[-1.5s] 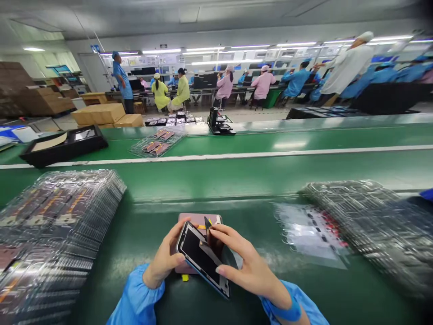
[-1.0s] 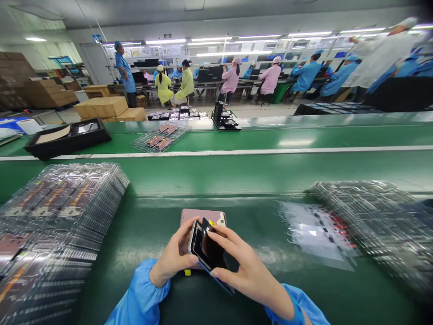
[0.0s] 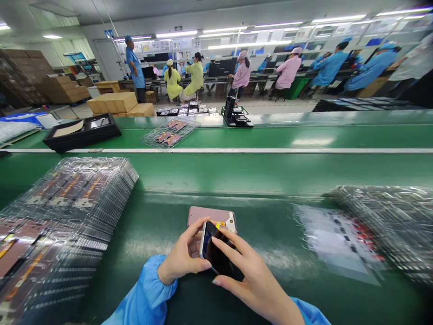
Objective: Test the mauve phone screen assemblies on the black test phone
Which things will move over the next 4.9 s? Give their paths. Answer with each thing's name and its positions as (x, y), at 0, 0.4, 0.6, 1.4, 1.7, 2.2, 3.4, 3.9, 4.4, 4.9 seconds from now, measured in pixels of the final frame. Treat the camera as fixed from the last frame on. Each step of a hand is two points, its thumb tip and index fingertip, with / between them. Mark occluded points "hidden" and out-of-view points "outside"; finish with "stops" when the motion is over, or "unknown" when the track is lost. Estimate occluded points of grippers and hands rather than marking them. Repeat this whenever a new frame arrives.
black test phone: (212, 253) (213, 254) (213, 256) (213, 261) (213, 260) (215, 259) (211, 271) (218, 263) (223, 260) (204, 258)
mauve phone screen assembly: (222, 252) (223, 253) (223, 256) (223, 261) (223, 261) (225, 259) (221, 269) (229, 263) (231, 259) (205, 256)
left hand: (210, 272)/(210, 220) (210, 274)/(211, 220) (211, 277)/(213, 222) (208, 294)/(212, 228) (207, 295)/(211, 228) (212, 288)/(213, 226) (204, 226)/(217, 242) (217, 318)/(220, 230) (218, 292)/(218, 227) (182, 212)/(199, 207)
right hand: (218, 275)/(213, 239) (220, 279)/(214, 243) (220, 280)/(215, 244) (220, 286)/(213, 251) (222, 286)/(215, 251) (220, 286)/(214, 248) (225, 285)/(213, 263) (232, 278)/(222, 257) (230, 277)/(221, 251) (231, 261)/(223, 236)

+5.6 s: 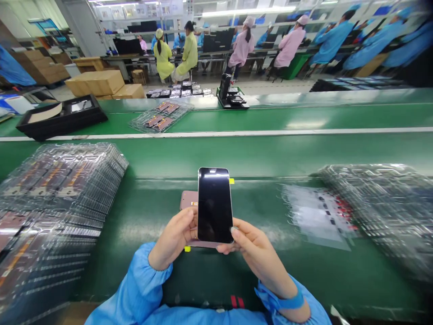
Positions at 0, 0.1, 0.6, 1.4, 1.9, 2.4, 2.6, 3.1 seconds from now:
black test phone: (215, 207) (219, 204) (218, 205) (218, 203) (218, 205) (211, 209) (199, 232) (212, 263)
mauve phone screen assembly: (215, 205) (219, 202) (218, 203) (218, 201) (218, 203) (211, 207) (199, 230) (212, 262)
left hand: (195, 211)/(206, 212) (202, 220)/(205, 224) (204, 224)/(199, 228) (208, 231)/(204, 240) (205, 231)/(206, 248) (197, 218)/(204, 205) (183, 204)/(192, 196) (203, 223)/(210, 218)
right hand: (231, 227)/(219, 220) (234, 226)/(222, 216) (236, 229)/(220, 217) (231, 232)/(223, 222) (234, 228)/(224, 219) (230, 232)/(218, 226) (215, 252)/(210, 254) (235, 219)/(232, 233)

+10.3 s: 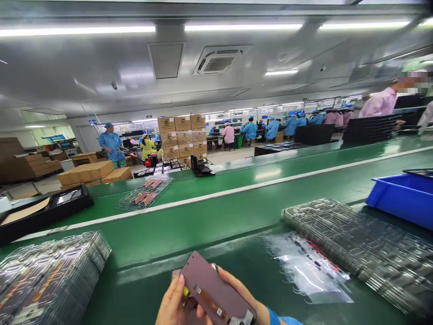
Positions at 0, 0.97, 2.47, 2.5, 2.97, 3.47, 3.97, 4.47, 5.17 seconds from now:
mauve phone screen assembly: (216, 293) (243, 259) hidden hidden hidden (242, 253) (248, 260) stops
left hand: (182, 276)/(191, 274) (165, 248)/(165, 251) unknown
right hand: (218, 267)/(199, 301) (240, 242)/(225, 244) unknown

